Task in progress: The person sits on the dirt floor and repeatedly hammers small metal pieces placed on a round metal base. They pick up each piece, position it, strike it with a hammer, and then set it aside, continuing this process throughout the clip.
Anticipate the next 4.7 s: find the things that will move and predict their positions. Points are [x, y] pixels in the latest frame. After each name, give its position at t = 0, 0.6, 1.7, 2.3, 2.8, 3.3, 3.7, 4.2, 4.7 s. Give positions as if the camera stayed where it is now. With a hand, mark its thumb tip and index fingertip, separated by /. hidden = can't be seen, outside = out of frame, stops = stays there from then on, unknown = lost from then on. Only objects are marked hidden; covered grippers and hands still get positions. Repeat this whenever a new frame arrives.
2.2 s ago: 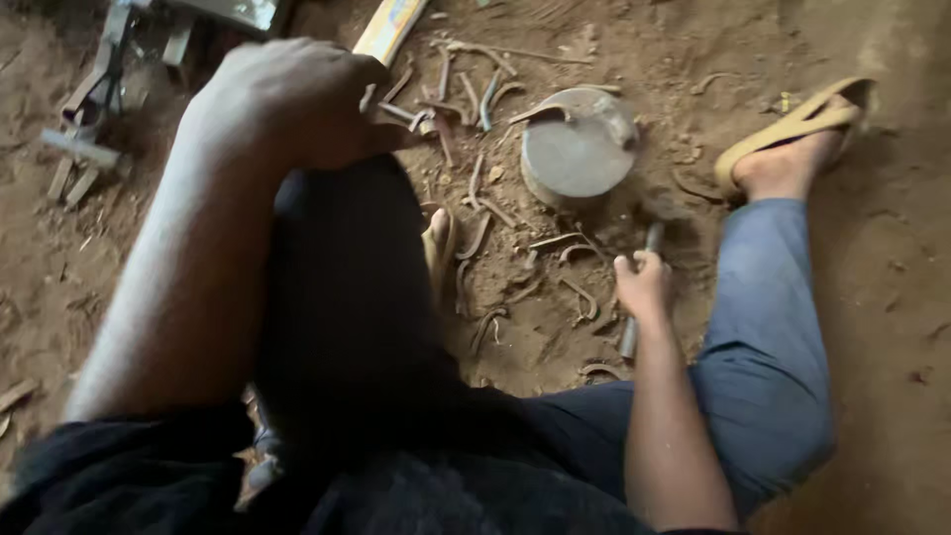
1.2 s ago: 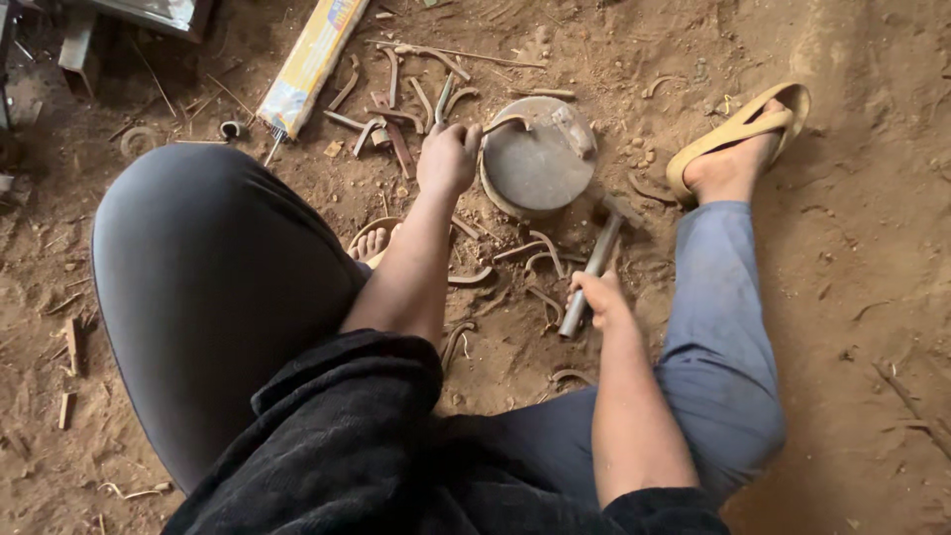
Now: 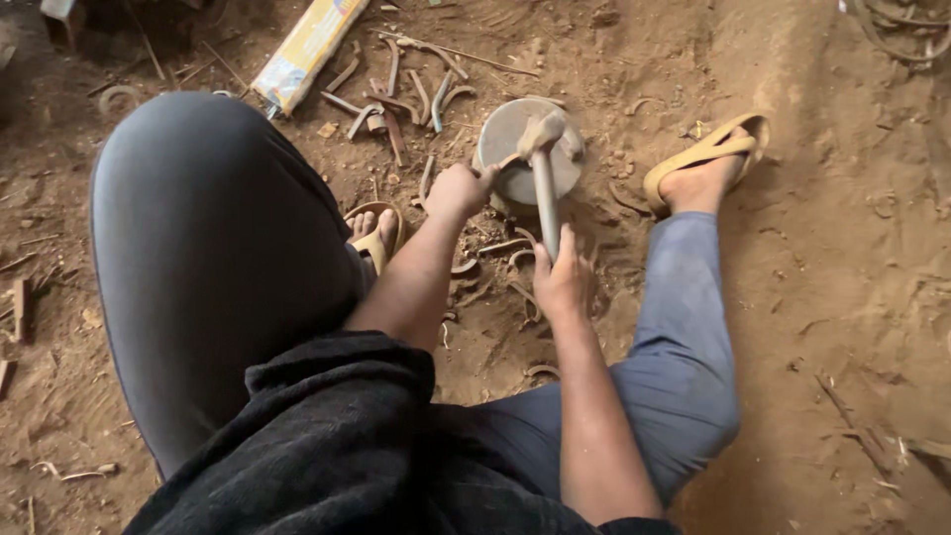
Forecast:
metal-handled hammer: [544, 190] [536, 188] [578, 187] [582, 176] [579, 176] [571, 199] [583, 199] stops
curved rusty metal rod: [502, 163] [501, 165] [508, 166] [509, 165] [510, 165] [513, 164] [521, 165] [544, 165] [519, 161]
left hand: [499, 166]/[480, 187] [499, 167]/[471, 183] [503, 170]/[474, 185] [505, 166]/[475, 183] [507, 167]/[476, 181] [506, 165]/[484, 181] [522, 166]/[511, 156] [554, 180]/[543, 170] [518, 172]/[502, 171]
right hand: [539, 246]/[564, 223] [536, 245]/[562, 218] [561, 245]/[591, 224] [563, 238]/[598, 215] [563, 235]/[596, 211] [564, 247]/[588, 224] [574, 247]/[598, 228] stops

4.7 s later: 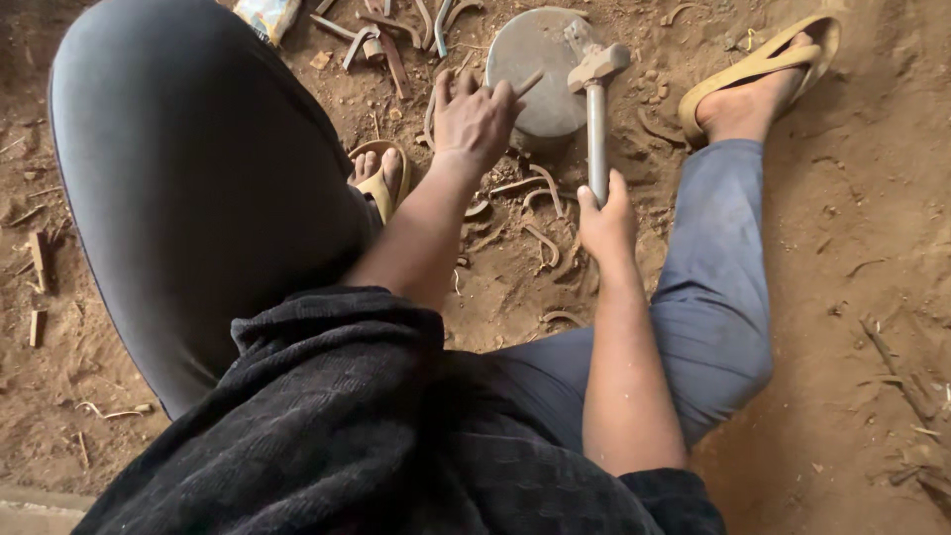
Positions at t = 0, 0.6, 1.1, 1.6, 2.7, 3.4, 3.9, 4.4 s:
metal-handled hammer: [597, 131] [583, 98] [566, 140] [624, 111] [588, 133] [583, 128] [594, 149] [595, 141]
curved rusty metal rod: [523, 88] [506, 108] [503, 84] [534, 84] [536, 88] [535, 84] [493, 67] [490, 82]
left hand: [521, 101]/[504, 100] [500, 120]/[491, 106] [500, 104]/[494, 99] [543, 96]/[537, 87] [557, 138]/[531, 103] [557, 136]/[532, 100] [500, 58]/[486, 33] [486, 64]/[469, 66]
right hand: [583, 189]/[610, 169] [562, 172]/[592, 154] [557, 191]/[570, 188] [593, 181]/[598, 190] [580, 197]/[610, 176] [572, 196]/[604, 171] [587, 197]/[607, 186] [585, 198]/[607, 185]

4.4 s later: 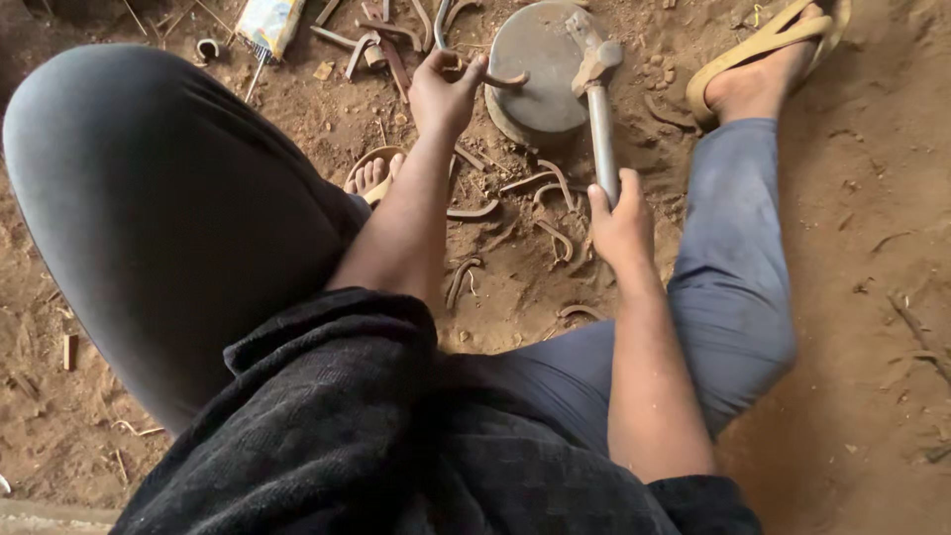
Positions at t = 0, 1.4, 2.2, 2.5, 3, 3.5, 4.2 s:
metal-handled hammer: [600, 131] [591, 107] [575, 132] [573, 130] [574, 130] [579, 115] [570, 119]
curved rusty metal rod: [490, 79] [516, 83] [513, 75] [509, 80] [514, 71] [526, 73] [529, 66]
left hand: [485, 61]/[468, 64] [497, 86]/[483, 77] [478, 66]/[482, 77] [491, 84]/[469, 90] [500, 68]/[490, 63] [521, 64]/[509, 58] [533, 63]/[523, 53]
right hand: [593, 189]/[616, 174] [581, 169]/[596, 167] [569, 177]/[582, 181] [568, 178]/[582, 181] [570, 177]/[582, 180] [568, 170]/[581, 172] [564, 168]/[580, 162]

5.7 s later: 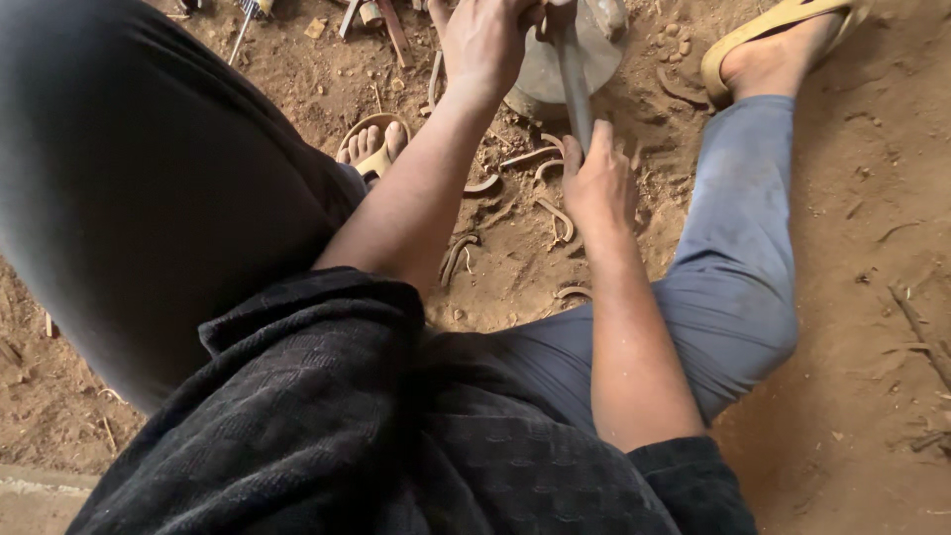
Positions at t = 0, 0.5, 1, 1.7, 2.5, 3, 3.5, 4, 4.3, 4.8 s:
metal-handled hammer: [574, 82] [572, 83] [573, 79] [575, 93] [582, 87] [579, 90] [566, 93] [585, 72] [554, 74] [578, 63]
curved rusty metal rod: [535, 15] hidden hidden hidden hidden [513, 43] [511, 57] [506, 50] stops
right hand: [571, 134]/[591, 127] [568, 138]/[592, 126] [567, 137]/[585, 131] [566, 147]/[579, 146] [569, 141]/[579, 143] [566, 143]/[578, 152] [554, 146]/[573, 145] [559, 137]/[581, 145] [544, 139]/[567, 133] [557, 138]/[584, 128]

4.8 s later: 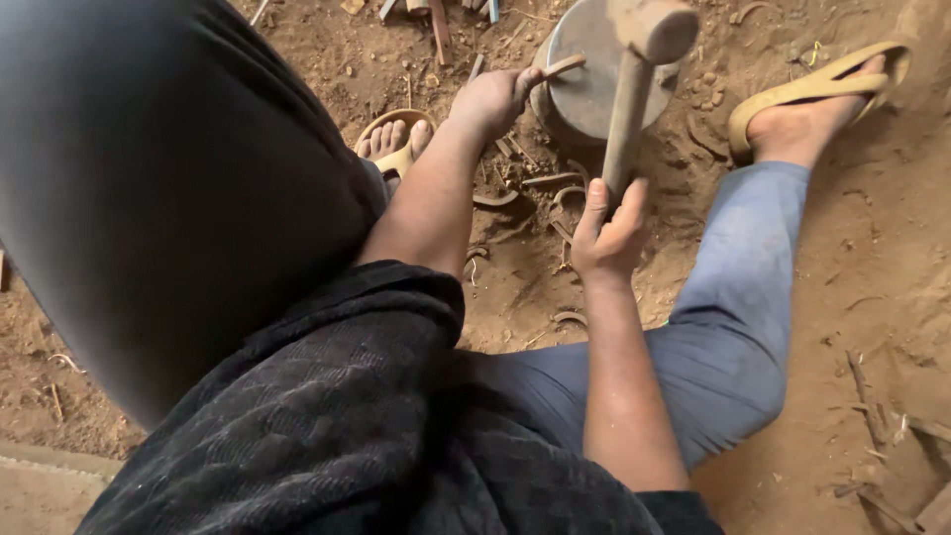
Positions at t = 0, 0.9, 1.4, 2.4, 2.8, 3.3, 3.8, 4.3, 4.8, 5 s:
metal-handled hammer: [629, 113] [618, 117] [669, 134] [641, 124] [598, 119] [634, 140] [661, 116] [607, 144] [657, 115] [609, 121]
left hand: [545, 64]/[531, 87] [539, 73]/[530, 78] [547, 69]/[533, 81] [542, 68]/[532, 81] [539, 69]/[527, 89] [547, 65]/[524, 100] [549, 64]/[513, 93] [545, 55]/[509, 85] [547, 68]/[518, 98] [550, 71]/[517, 95]
right hand: [594, 181]/[620, 175] [591, 186]/[606, 195] [619, 200]/[634, 196] [609, 198]/[616, 205] [590, 183]/[605, 194] [613, 193]/[616, 208] [618, 191]/[629, 196] [595, 198]/[608, 199] [613, 190]/[640, 189] [593, 190]/[610, 194]

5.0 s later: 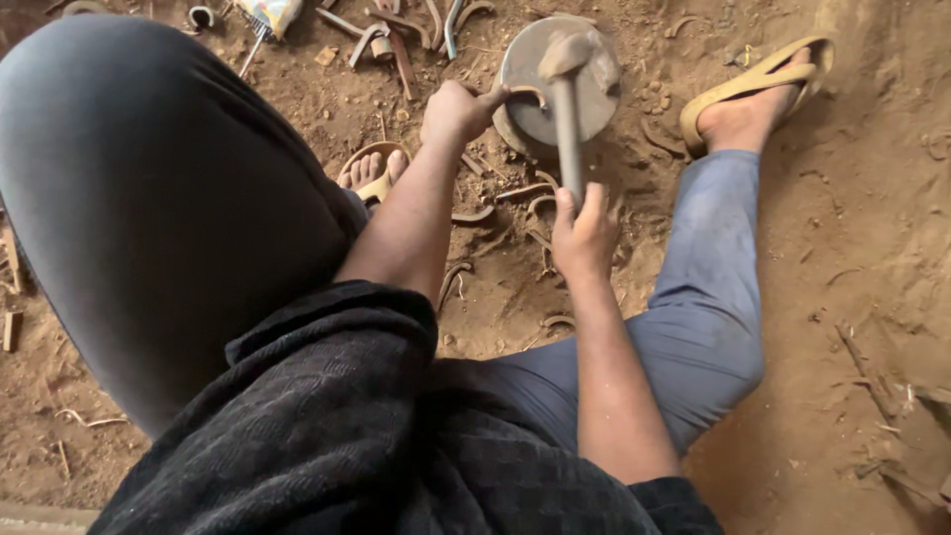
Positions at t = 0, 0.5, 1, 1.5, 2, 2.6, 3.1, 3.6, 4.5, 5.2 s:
metal-handled hammer: [568, 126] [566, 139] [579, 110] [604, 110] [592, 142] [627, 106] [586, 108] [589, 135] [549, 145] [561, 183]
curved rusty metal rod: [516, 89] [511, 90] [520, 87] [519, 88] [526, 73] [516, 90] [516, 92] [482, 84] [375, 37] [417, 111]
left hand: [510, 90]/[484, 116] [505, 87]/[490, 115] [509, 89]/[490, 113] [507, 87]/[487, 113] [523, 53]/[521, 84] [506, 95]/[491, 123] [507, 97]/[490, 124] [505, 61]/[482, 59] [400, 17]/[404, 33] [449, 111]/[449, 101]
right hand: [562, 190]/[580, 193] [561, 194]/[578, 197] [567, 179]/[583, 185] [582, 180]/[599, 187] [583, 194]/[600, 195] [587, 178]/[606, 175] [568, 183]/[584, 179] [567, 179]/[578, 193] [494, 175]/[515, 197] [522, 219]/[526, 227]

